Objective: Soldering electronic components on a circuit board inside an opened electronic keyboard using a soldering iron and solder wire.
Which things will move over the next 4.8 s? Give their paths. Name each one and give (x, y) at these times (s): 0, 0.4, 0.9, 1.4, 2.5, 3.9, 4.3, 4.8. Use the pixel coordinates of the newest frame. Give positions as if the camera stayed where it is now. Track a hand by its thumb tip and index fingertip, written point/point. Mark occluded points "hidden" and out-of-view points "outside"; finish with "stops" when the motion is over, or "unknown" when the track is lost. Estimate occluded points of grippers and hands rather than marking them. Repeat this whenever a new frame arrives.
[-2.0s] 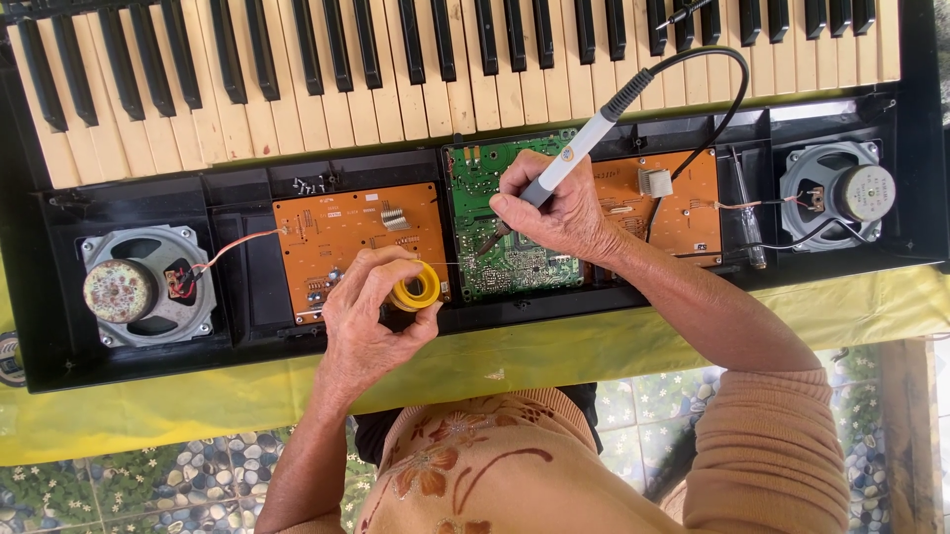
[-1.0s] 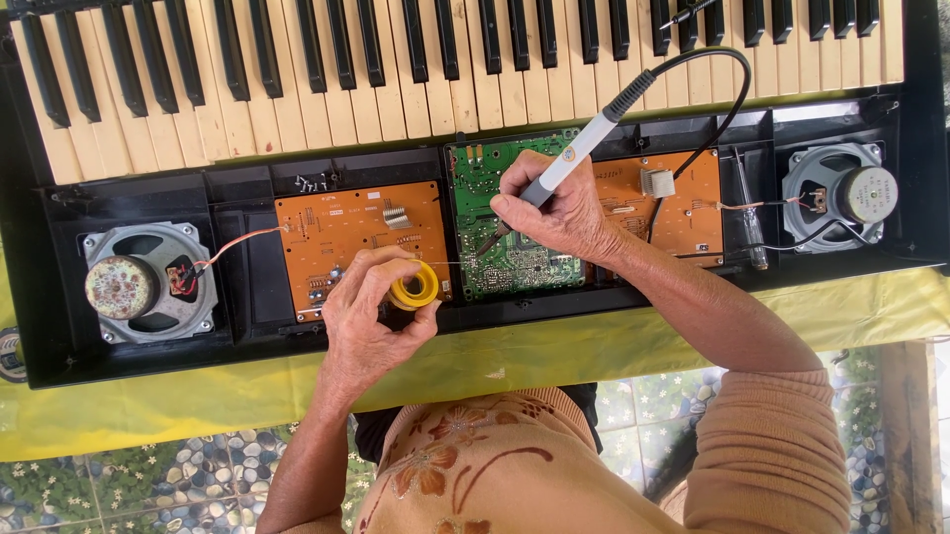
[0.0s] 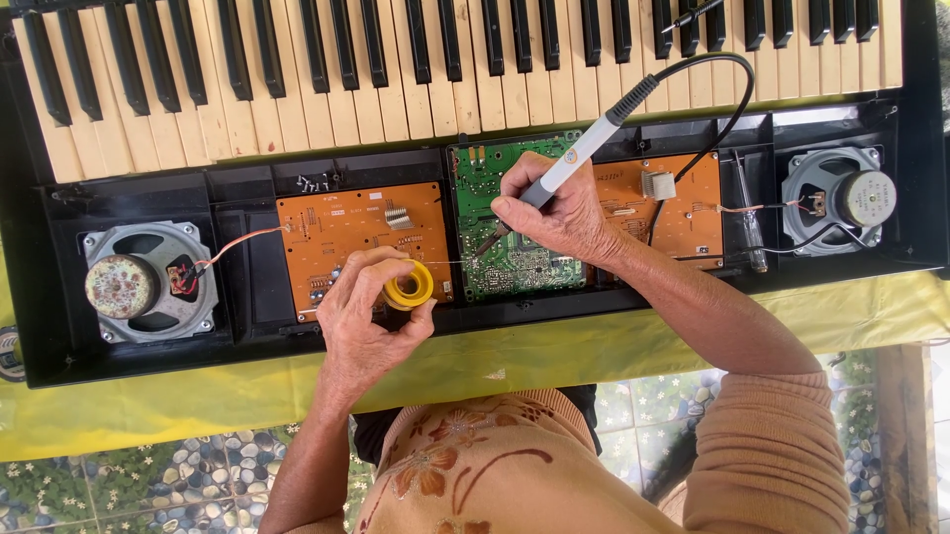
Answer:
white and grey soldering iron: (567, 163) (567, 163) (563, 167) (565, 166) (563, 167) (556, 177) (553, 177) (550, 182)
right hand: (490, 196)/(503, 203) (489, 199)/(502, 205) (489, 200)/(502, 206) (489, 197)/(502, 203) (487, 203)/(502, 211) (482, 213)/(495, 214) (482, 213)/(496, 217) (480, 218)/(493, 222)

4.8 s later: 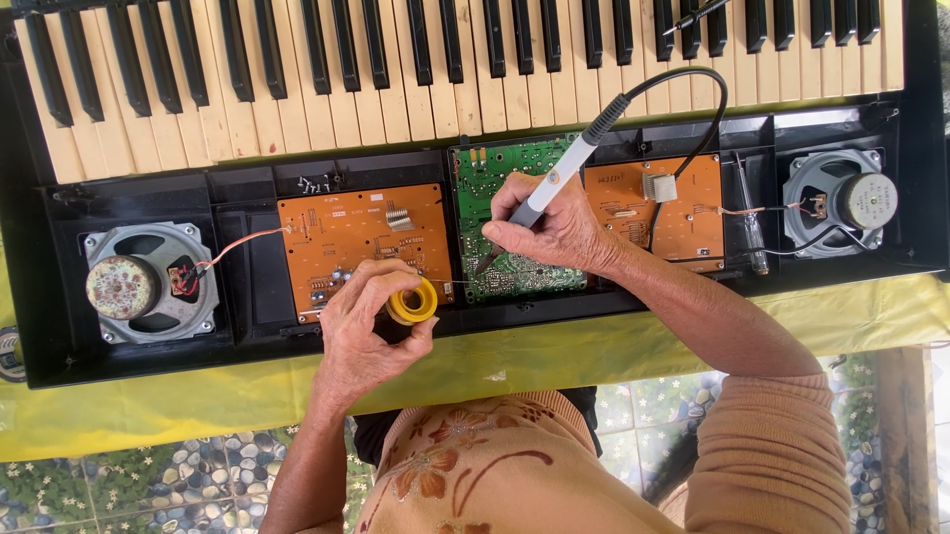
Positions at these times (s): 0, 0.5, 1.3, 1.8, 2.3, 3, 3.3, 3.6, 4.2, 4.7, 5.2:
white and grey soldering iron: (551, 184) (560, 177) (561, 172) (562, 170) (563, 168) (563, 165) (563, 166) (566, 163) (570, 161) (567, 163) (563, 166)
right hand: (481, 220)/(494, 224) (488, 208)/(503, 215) (489, 205)/(502, 212) (489, 203)/(501, 210) stops

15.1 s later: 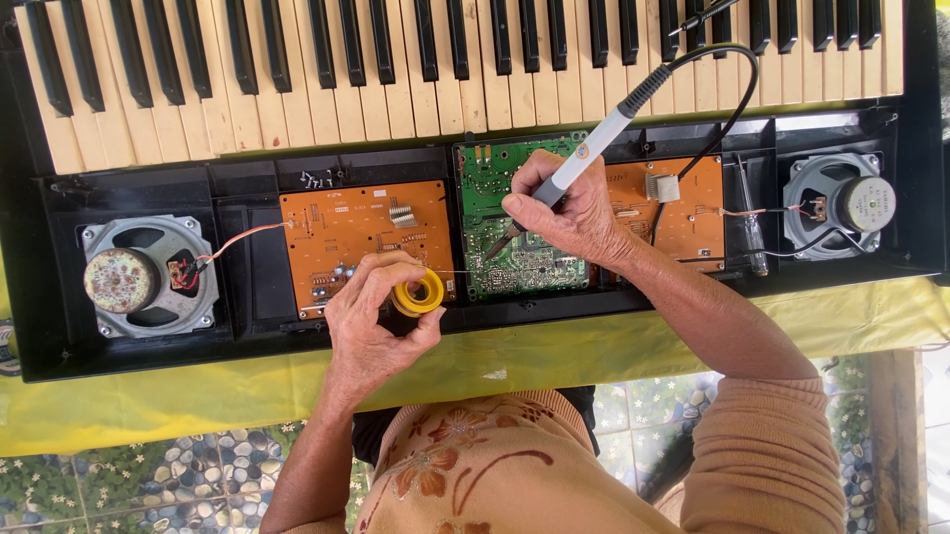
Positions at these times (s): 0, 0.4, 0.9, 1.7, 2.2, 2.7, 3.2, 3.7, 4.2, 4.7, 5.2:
white and grey soldering iron: (577, 159) (570, 164) (567, 166) (563, 168) (562, 171) (562, 171) (561, 171) (560, 172) (558, 174) stops
right hand: (501, 192)/(516, 203) (497, 197)/(513, 205) (493, 198)/(509, 206) (491, 202)/(505, 210) (490, 205)/(504, 213) (489, 206)/(504, 213) (489, 209)/(502, 214) stops

